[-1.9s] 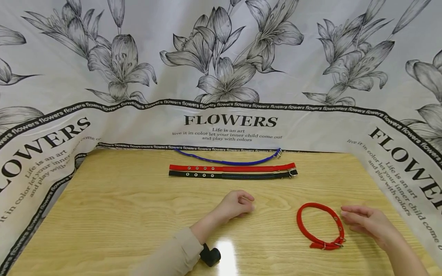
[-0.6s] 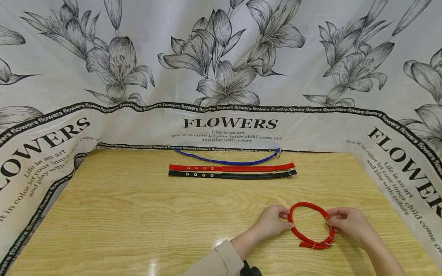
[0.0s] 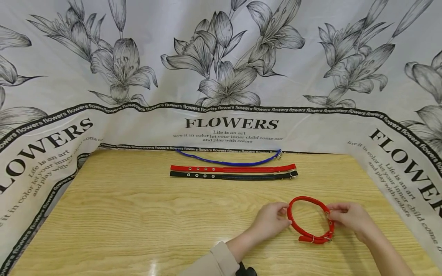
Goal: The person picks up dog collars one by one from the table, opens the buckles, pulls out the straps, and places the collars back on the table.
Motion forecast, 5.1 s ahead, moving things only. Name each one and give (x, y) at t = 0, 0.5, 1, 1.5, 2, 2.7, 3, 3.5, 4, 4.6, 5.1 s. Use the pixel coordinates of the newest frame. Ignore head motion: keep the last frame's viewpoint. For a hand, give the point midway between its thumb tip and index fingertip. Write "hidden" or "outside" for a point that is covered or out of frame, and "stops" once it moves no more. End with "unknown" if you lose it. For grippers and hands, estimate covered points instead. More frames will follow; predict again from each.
red dog collar: (311, 221) (304, 214) (294, 212) (284, 212) (267, 216) (241, 219) (239, 223) (237, 227) (236, 229) (234, 230) (237, 233)
left hand: (296, 213) (298, 216) (297, 225) (283, 215) (261, 218) (238, 221) (238, 224) (237, 228) (236, 230) (233, 230) (234, 233)
right hand: (332, 212) (322, 205) (312, 202) (304, 205) (284, 206) (257, 217) (249, 224) (249, 227) (250, 229) (251, 226) (256, 222)

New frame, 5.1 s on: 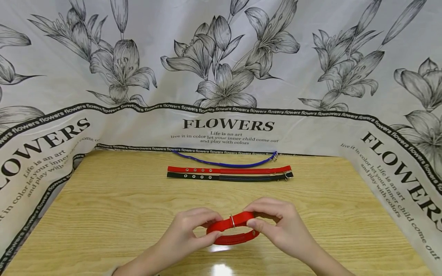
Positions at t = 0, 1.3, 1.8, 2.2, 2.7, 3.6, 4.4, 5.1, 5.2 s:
red dog collar: (233, 228) (232, 218) (233, 218) (231, 218) (231, 220) (230, 219) (233, 221) stops
left hand: (229, 228) (221, 219) (220, 213) (224, 208) (225, 213) (223, 212) (224, 213) (219, 210) (220, 211)
right hand: (251, 217) (260, 212) (262, 214) (259, 215) stops

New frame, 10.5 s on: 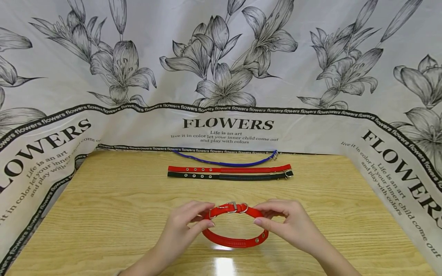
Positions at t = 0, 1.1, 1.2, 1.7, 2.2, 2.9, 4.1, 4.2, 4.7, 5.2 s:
red dog collar: (235, 225) (230, 226) (228, 224) (227, 213) (231, 197) (235, 187) (233, 186) stops
left hand: (223, 215) (207, 200) (202, 197) (192, 191) (184, 181) (178, 175) (182, 179) (181, 180) (178, 177) (178, 177)
right hand: (260, 215) (262, 213) (267, 209) (278, 200) (290, 185) (304, 178) (294, 182) stops

